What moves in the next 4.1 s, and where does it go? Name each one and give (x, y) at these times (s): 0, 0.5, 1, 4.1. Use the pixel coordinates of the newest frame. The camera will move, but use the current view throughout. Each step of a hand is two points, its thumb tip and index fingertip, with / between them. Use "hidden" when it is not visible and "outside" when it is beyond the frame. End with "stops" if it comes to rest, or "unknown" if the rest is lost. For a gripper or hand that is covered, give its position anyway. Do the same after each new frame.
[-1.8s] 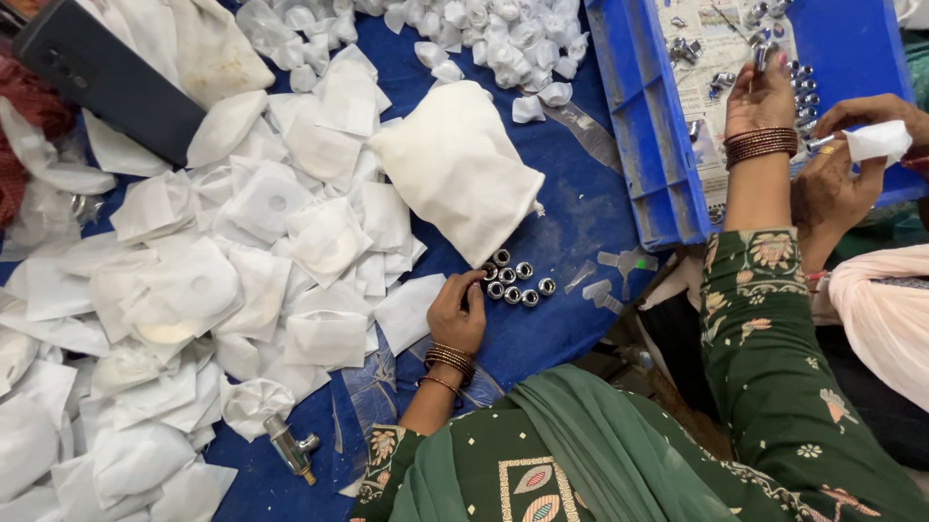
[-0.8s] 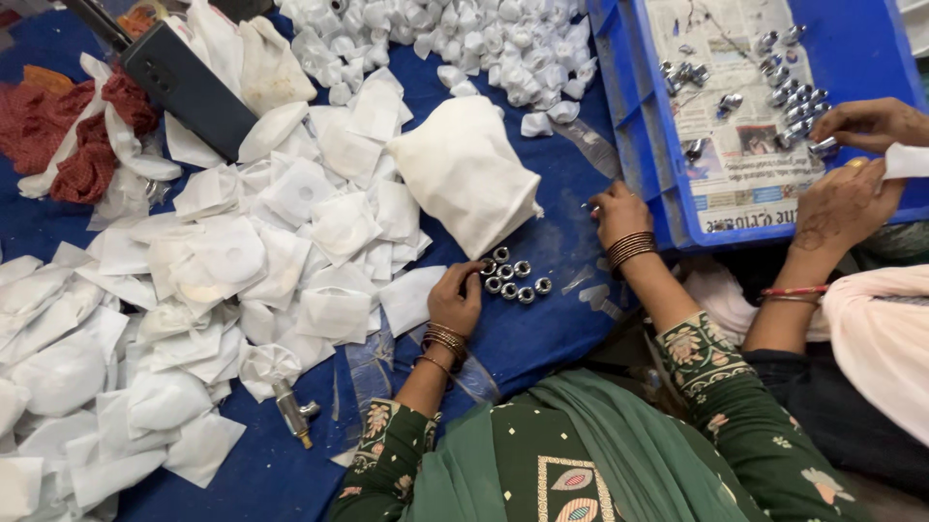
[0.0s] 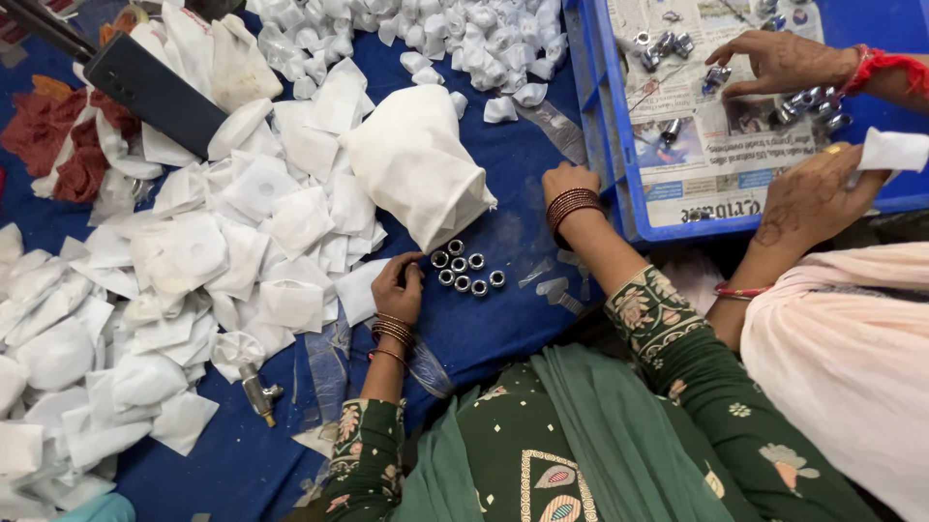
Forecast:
left hand: (412, 265)/(418, 257) (572, 235)/(566, 143) (595, 225)/(613, 210) (555, 338)/(568, 339)
right hand: (558, 184)/(558, 183) (518, 189)/(517, 179) (559, 207)/(564, 193) unknown

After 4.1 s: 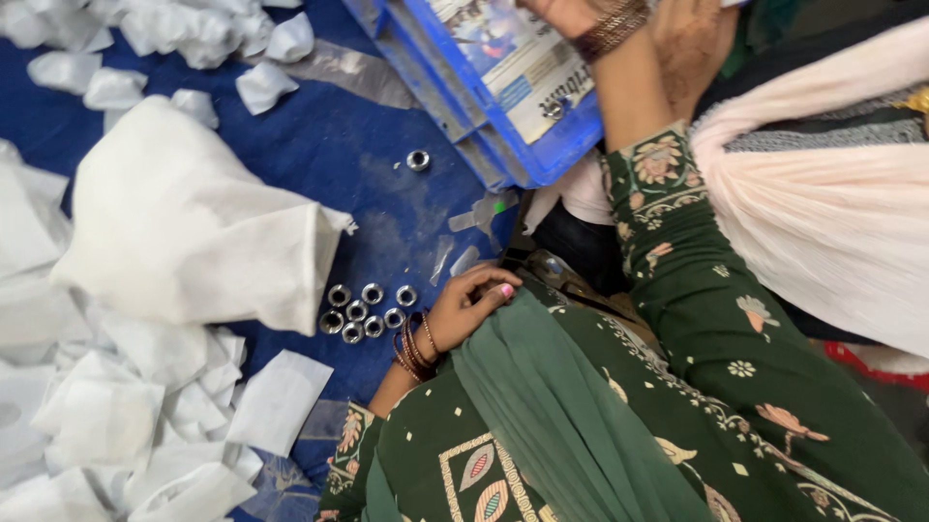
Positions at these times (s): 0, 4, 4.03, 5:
left hand: (508, 291)/(518, 283) (496, 239)/(510, 235) (494, 237)/(508, 234) outside

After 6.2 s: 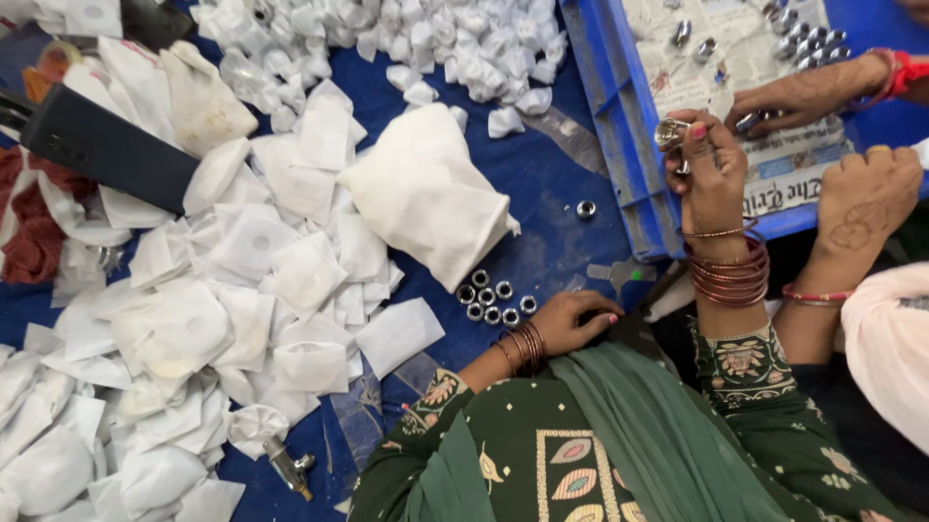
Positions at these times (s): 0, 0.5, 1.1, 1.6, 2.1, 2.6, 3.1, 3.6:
handful of chrome fittings: (672, 138) (595, 268) (604, 288) (599, 291) (584, 283) (597, 283) (582, 292) (565, 302)
left hand: (611, 322)/(619, 314) (571, 281)/(586, 260) (585, 297)/(579, 252) (584, 294)/(582, 261) (545, 264)/(548, 252) (543, 256)/(564, 251) (548, 268)/(574, 268) (558, 269)/(573, 283)
right hand: (692, 126)/(671, 122) (593, 273)/(595, 255) (594, 293)/(604, 271) (593, 293)/(601, 274) (596, 270)/(580, 260) (614, 267)/(605, 250) (546, 302)/(537, 283) (589, 225)/(597, 198)

